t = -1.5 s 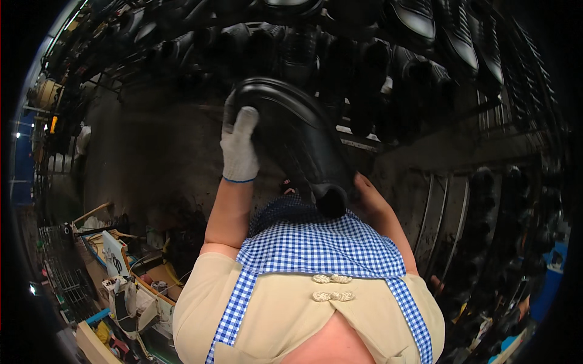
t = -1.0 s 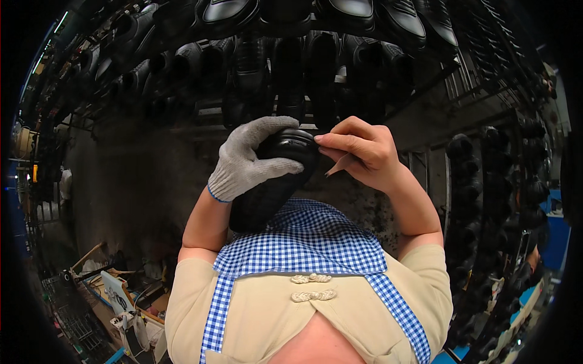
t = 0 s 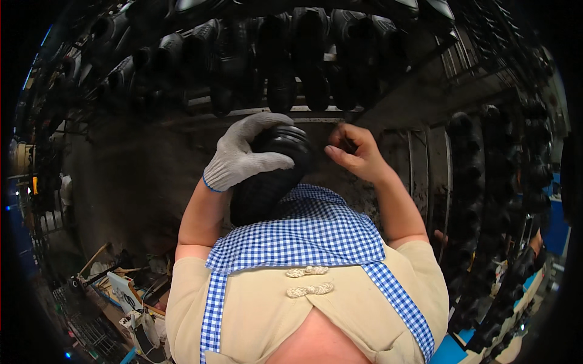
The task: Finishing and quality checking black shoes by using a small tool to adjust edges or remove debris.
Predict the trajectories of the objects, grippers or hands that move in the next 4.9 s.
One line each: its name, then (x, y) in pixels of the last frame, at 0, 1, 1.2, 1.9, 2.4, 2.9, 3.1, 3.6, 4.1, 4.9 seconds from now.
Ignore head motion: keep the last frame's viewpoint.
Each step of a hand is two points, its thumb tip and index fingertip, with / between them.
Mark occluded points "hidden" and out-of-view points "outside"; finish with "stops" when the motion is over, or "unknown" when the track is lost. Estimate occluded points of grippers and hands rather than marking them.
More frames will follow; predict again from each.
black shoe: (270, 175) (204, 142) (201, 111) (189, 82) hidden hidden hidden hidden hidden hidden
black shoe: hidden hidden hidden (166, 108) (205, 145) (243, 144) (251, 146) (247, 132) (244, 132) (246, 168)
metal tweezers: (344, 146) hidden hidden hidden hidden hidden (291, 143) hidden hidden (315, 144)
left hand: (286, 162)/(283, 122) (212, 156)/(216, 151) (203, 139)/(200, 135) (172, 123)/(167, 120) (195, 146)/(204, 134) (258, 151)/(263, 138) (264, 154)/(268, 141) (255, 140)/(255, 132) (291, 186)/(289, 172) (270, 147)/(261, 101)
right hand: (327, 155)/(333, 146) (238, 163)/(236, 129) (236, 164)/(233, 135) (253, 152)/(253, 152) (228, 141)/(221, 114) (279, 133)/(274, 125) (287, 137)/(283, 127) (280, 180)/(279, 172) (304, 147)/(296, 137) (307, 131)/(292, 119)

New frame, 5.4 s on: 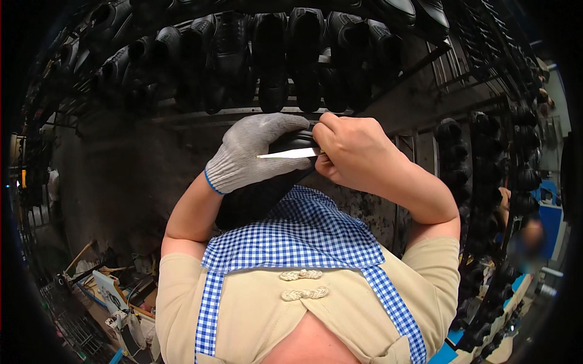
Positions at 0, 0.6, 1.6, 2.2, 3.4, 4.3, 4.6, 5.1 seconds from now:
black shoe: (264, 184) (300, 189) (371, 190) (413, 248) (424, 247) (425, 252) (438, 255) (437, 243)
metal tweezers: (293, 154) hidden hidden hidden (439, 296) (365, 332) (389, 317) (459, 250)
flat metal file: hidden hidden (364, 349) (373, 332) (466, 270) (374, 339) hidden hidden
left hand: (304, 162)/(301, 124) (327, 180)/(330, 141) (404, 181)/(408, 177) (435, 246)/(433, 237) (445, 246)/(445, 238) (446, 248)/(446, 240) (454, 252)/(456, 241) (454, 245)/(457, 230)
right hand: (327, 151)/(329, 142) (349, 167)/(354, 158) (370, 281)/(371, 273) (370, 321)/(368, 321) (439, 281)/(439, 279) (373, 332)/(368, 332) (439, 284)/(447, 279) (451, 272)/(462, 258)

